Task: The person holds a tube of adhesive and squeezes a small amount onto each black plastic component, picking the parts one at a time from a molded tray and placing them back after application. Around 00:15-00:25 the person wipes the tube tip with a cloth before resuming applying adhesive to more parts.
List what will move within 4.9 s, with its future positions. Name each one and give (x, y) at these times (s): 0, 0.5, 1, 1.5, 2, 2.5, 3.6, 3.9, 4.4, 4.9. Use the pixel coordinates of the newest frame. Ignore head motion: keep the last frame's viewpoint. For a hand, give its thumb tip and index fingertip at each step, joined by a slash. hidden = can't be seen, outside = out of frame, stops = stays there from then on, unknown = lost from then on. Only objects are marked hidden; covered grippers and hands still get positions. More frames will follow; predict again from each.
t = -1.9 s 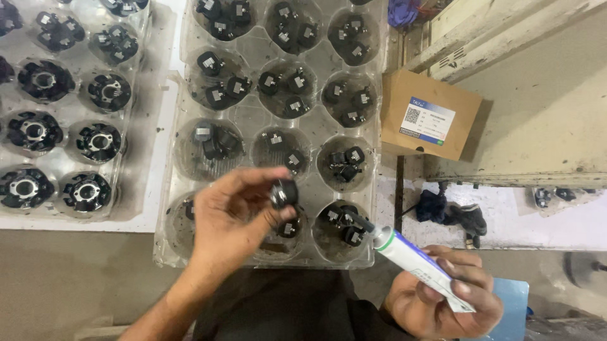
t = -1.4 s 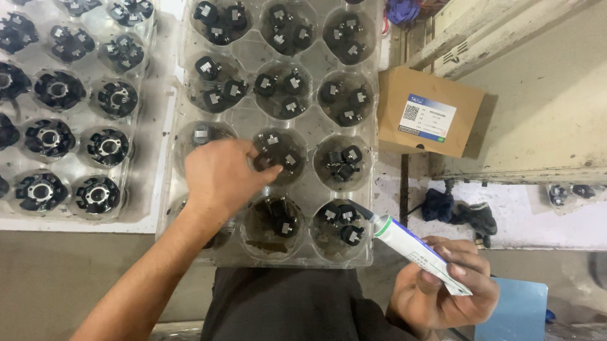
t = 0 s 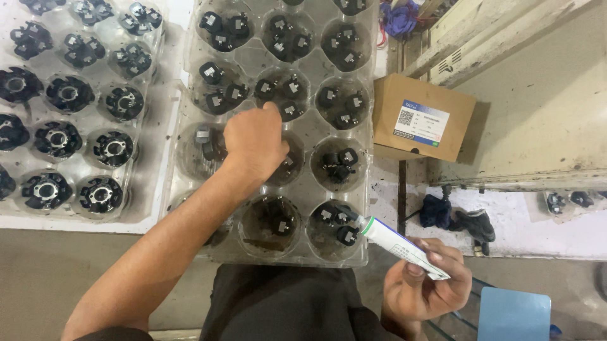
white and blue adhesive tube: (398, 246) (384, 237) (357, 258) (347, 255) (342, 253) (338, 256) (342, 240) (350, 232) (378, 237) (384, 223)
black plastic component: hidden (261, 194) (267, 212) (274, 208) (271, 204) (271, 207) (276, 206) (272, 194) (257, 120) (263, 127)
left hand: (284, 144)/(267, 122) (274, 210)/(271, 176) (274, 229)/(268, 191) (280, 228)/(277, 188) (276, 223)/(275, 182) (278, 227)/(279, 187) (265, 216)/(283, 191) (262, 204)/(275, 178) (250, 131)/(257, 109) (252, 136)/(258, 120)
right hand: (417, 261)/(437, 255) (400, 259)/(416, 240) (375, 273)/(400, 268) (365, 264)/(383, 269) (360, 261)/(374, 267) (353, 265)/(370, 269) (357, 247)/(375, 251) (364, 243)/(387, 245) (391, 249)/(410, 248) (403, 236)/(413, 233)

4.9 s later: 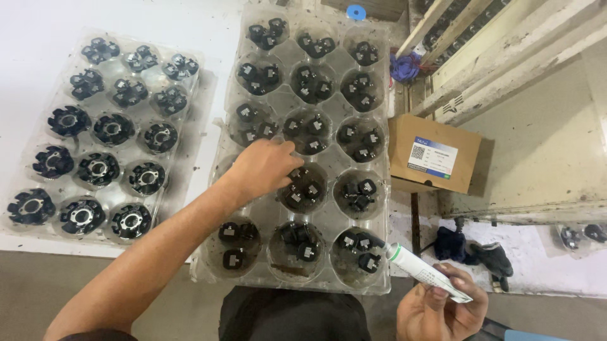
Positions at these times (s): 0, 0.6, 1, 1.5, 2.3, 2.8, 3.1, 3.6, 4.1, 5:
white and blue adhesive tube: (422, 271) (399, 232) (393, 245) (351, 245) (382, 288) (369, 283) (368, 282) (369, 280) (373, 274) (380, 266)
black plastic component: (288, 234) hidden hidden hidden (296, 244) (296, 238) (296, 235) (292, 234) (308, 238) (282, 222)
left hand: (287, 183)/(294, 168) (288, 237)/(292, 204) (290, 252)/(294, 227) (283, 252)/(289, 227) (303, 257)/(299, 226) (299, 259)/(301, 218) (303, 258)/(301, 216) (303, 256)/(299, 217) (311, 257)/(321, 228) (286, 242)/(285, 212)
right hand: (443, 285)/(452, 282) (418, 256)/(414, 238) (405, 264)/(412, 250) (357, 259)/(372, 260) (389, 292)/(415, 297) (375, 285)/(400, 291) (377, 285)/(400, 293) (375, 282)/(401, 292) (383, 278)/(407, 289) (384, 273)/(411, 281)

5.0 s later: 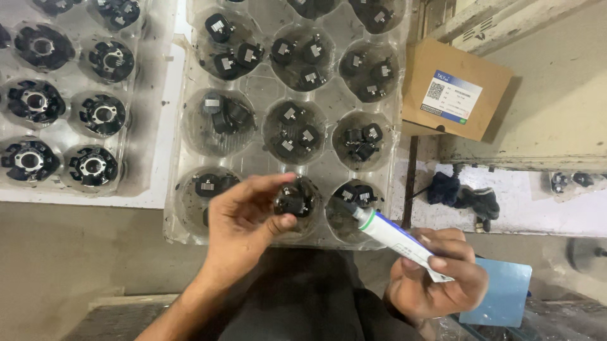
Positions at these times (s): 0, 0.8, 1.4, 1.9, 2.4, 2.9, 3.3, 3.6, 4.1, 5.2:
white and blue adhesive tube: (400, 242) (469, 228) (500, 233) (514, 240) (498, 283) (492, 290) (498, 294) (498, 294) (497, 286) (495, 268)
black plastic component: (292, 202) (268, 196) (254, 189) (242, 183) stops
black plastic component: (315, 217) (315, 217) (325, 213) (349, 259) (435, 275) (434, 277) (430, 274) (425, 272) (419, 259) (429, 251)
left hand: (293, 215)/(290, 177) (277, 214)/(268, 187) (307, 218)/(317, 194) (338, 249)/(321, 234) (420, 273)/(418, 251) (420, 280)/(426, 250) (422, 282)/(425, 247) (423, 281)/(421, 245) (425, 273)/(418, 236) (425, 263)/(432, 233)
right hand: (406, 252)/(435, 260) (483, 240)/(507, 245) (513, 244)/(533, 248) (532, 253)/(544, 240) (507, 291)/(538, 290) (499, 289)/(533, 302) (503, 294)/(538, 309) (504, 294)/(536, 308) (504, 288)/(535, 300) (510, 274)/(535, 282)

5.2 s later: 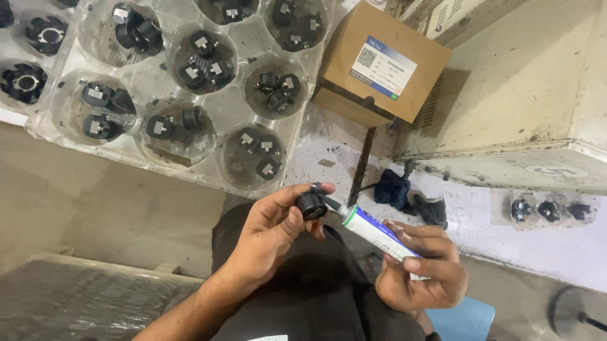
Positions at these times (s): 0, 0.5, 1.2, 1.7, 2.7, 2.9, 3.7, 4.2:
white and blue adhesive tube: (379, 236) (404, 205) (312, 178) (239, 198) (169, 180) (161, 177) (109, 166) (114, 166)
black plastic component: (312, 203) (174, 127) (186, 138) (173, 127) stops
black plastic component: (192, 117) (192, 117) hidden hidden (69, 110) (55, 98) (53, 100) (61, 99)
left hand: (300, 211)/(323, 189) (175, 138)/(173, 105) (160, 140)/(191, 124) (172, 110)/(169, 82) (67, 130)/(59, 66) (46, 116)/(30, 62) (36, 115)/(31, 60) (38, 116)/(48, 66)
right hand: (392, 243)/(416, 256) (421, 215)/(445, 220) (321, 185)/(349, 194) (240, 211)/(263, 222) (165, 192)/(191, 200) (153, 191)/(184, 200) (112, 170)/(126, 185) (125, 176)/(118, 185)

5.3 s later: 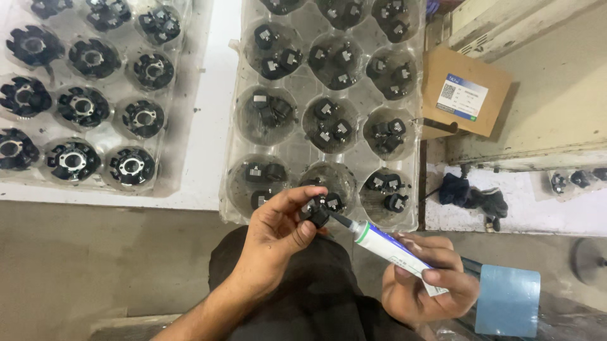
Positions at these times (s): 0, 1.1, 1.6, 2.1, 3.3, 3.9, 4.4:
white and blue adhesive tube: (395, 253) (388, 226) (389, 226) (382, 242) (367, 232) (414, 231) (435, 257)
black plastic component: (316, 213) (312, 191) (310, 192) (307, 197) (308, 198) (306, 166) (329, 178)
left hand: (317, 226)/(322, 191) (312, 203)/(319, 177) (311, 203)/(319, 177) (306, 211)/(314, 184) (301, 206)/(318, 185) (308, 180)/(308, 147) (309, 169)/(328, 171)
right hand: (402, 260)/(435, 266) (395, 232)/(416, 235) (391, 238)/(421, 238) (381, 247)/(416, 254) (377, 234)/(398, 249) (415, 240)/(448, 253) (442, 264)/(469, 278)

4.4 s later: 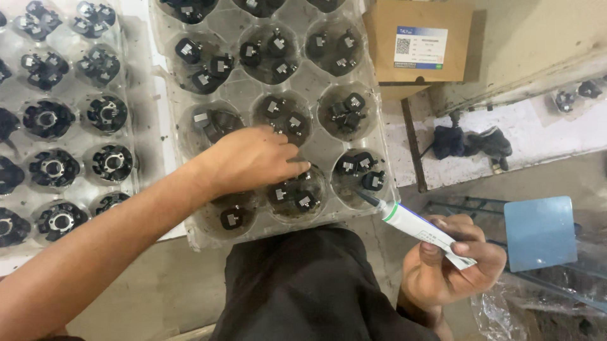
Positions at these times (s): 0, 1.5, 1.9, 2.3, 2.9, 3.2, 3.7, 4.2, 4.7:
white and blue adhesive tube: (423, 231) (357, 212) (354, 214) (355, 214) (356, 207) (357, 209) (361, 244) (352, 256) (345, 253)
black plastic component: (303, 174) (284, 173) stops
black plastic component: (231, 219) hidden (229, 194) (229, 193) (221, 197) (217, 199) (232, 231) (240, 231) (249, 226)
left hand: (280, 171)/(301, 167) (236, 194)/(232, 189) (237, 201)/(224, 183) (232, 200)/(224, 187) (226, 194)/(228, 182) (219, 205)/(213, 184) (250, 245)/(222, 203) (249, 243)/(231, 206) (257, 241)/(242, 199)
right hand: (430, 238)/(463, 244) (365, 221)/(392, 215) (360, 222)/(386, 217) (363, 224)/(388, 220) (361, 214)/(384, 209) (364, 214)/(384, 211) (368, 253)/(394, 249) (358, 254)/(393, 266) (357, 258)/(380, 268)

